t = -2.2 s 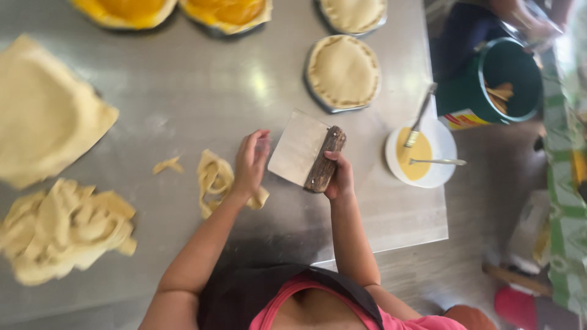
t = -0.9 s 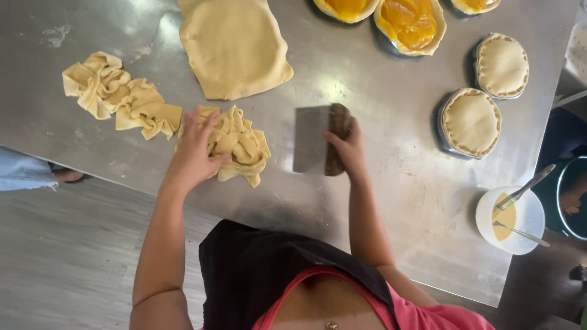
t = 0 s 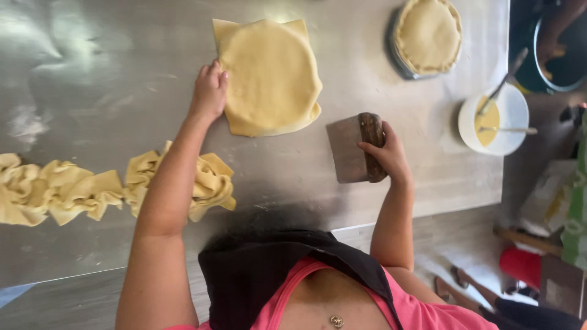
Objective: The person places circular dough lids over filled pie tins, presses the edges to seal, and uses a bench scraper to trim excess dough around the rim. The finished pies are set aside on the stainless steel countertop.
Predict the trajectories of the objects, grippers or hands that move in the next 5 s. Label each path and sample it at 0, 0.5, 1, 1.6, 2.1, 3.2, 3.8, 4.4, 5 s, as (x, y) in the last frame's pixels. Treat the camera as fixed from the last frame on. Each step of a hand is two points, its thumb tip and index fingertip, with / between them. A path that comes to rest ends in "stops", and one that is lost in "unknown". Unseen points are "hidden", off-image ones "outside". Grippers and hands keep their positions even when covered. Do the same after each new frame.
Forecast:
bench scraper with wooden handle: (356, 148) (369, 151) stops
pie in tin with dough lid: (268, 78) (310, 120) (337, 133) (329, 131) (291, 141) (281, 113) (266, 99) (277, 100) (271, 88)
left hand: (225, 72)/(218, 59) (275, 140)/(251, 124) (292, 175)/(284, 162) (300, 175)/(299, 163) (328, 205)/(331, 184) (266, 175)/(269, 164) (286, 157)/(278, 140) (274, 169)/(279, 160) (293, 151)/(287, 130)
right hand: (361, 144)/(371, 129) (330, 172)/(318, 166) (323, 171)/(319, 167) (300, 148)/(298, 148) (312, 179)/(309, 176) (284, 152)/(282, 152) (252, 139)/(253, 140) (262, 132)/(260, 130) (258, 118)/(253, 117)

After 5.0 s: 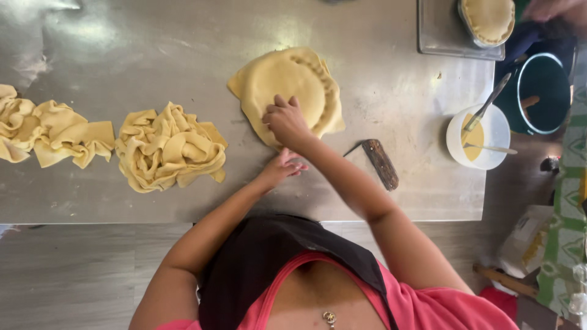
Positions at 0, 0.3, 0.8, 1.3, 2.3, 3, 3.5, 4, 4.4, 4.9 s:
bench scraper with wooden handle: (371, 167) (371, 167) (371, 167) (371, 167) (371, 167) (371, 167) (379, 186) (406, 173) (417, 160) (418, 167)
pie in tin with dough lid: (288, 98) (292, 95) (297, 104) (289, 100) (292, 100) (328, 134) (346, 103) (350, 96) (358, 95) (367, 103)
left hand: (299, 161)/(297, 141) (291, 169)/(295, 154) (281, 155)/(280, 141) (309, 179)/(310, 162) (263, 58)/(259, 62) (292, 169)/(300, 160) (345, 155)/(346, 141) (373, 154)/(371, 145) (363, 149)/(360, 136) (344, 149)/(346, 136)
right hand: (271, 124)/(266, 122) (282, 120)/(275, 117) (270, 104)/(267, 102) (274, 129)/(270, 126) (295, 152)/(288, 148) (375, 133)/(369, 125) (383, 190)/(388, 177) (396, 184)/(418, 176) (408, 186)/(424, 169) (413, 184)/(429, 172)

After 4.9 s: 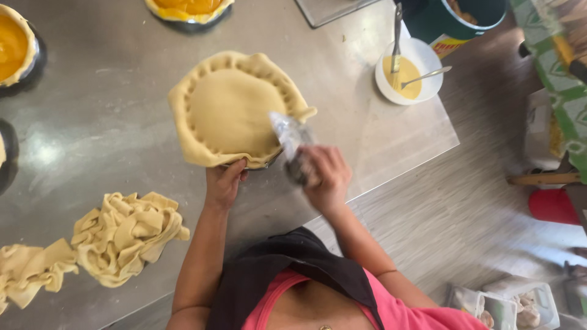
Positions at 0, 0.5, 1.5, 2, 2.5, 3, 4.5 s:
bench scraper with wooden handle: (293, 148) (291, 171) (291, 168) (281, 192) (290, 171) (289, 153) (297, 147)
pie in tin with dough lid: (237, 110) (223, 136) (217, 179) (201, 174) (219, 185) (225, 188) (203, 158)
left hand: (243, 162)/(238, 149) (197, 189)/(197, 166) (162, 213)/(171, 173) (146, 215)/(156, 178) (163, 218)/(180, 184) (170, 219)/(191, 185) (174, 204)/(184, 179)
right hand: (308, 163)/(308, 147) (299, 177)/(300, 162) (296, 179)/(295, 168) (288, 197)/(290, 188) (298, 185)/(297, 177) (296, 172)/(296, 164) (264, 139)/(257, 132)

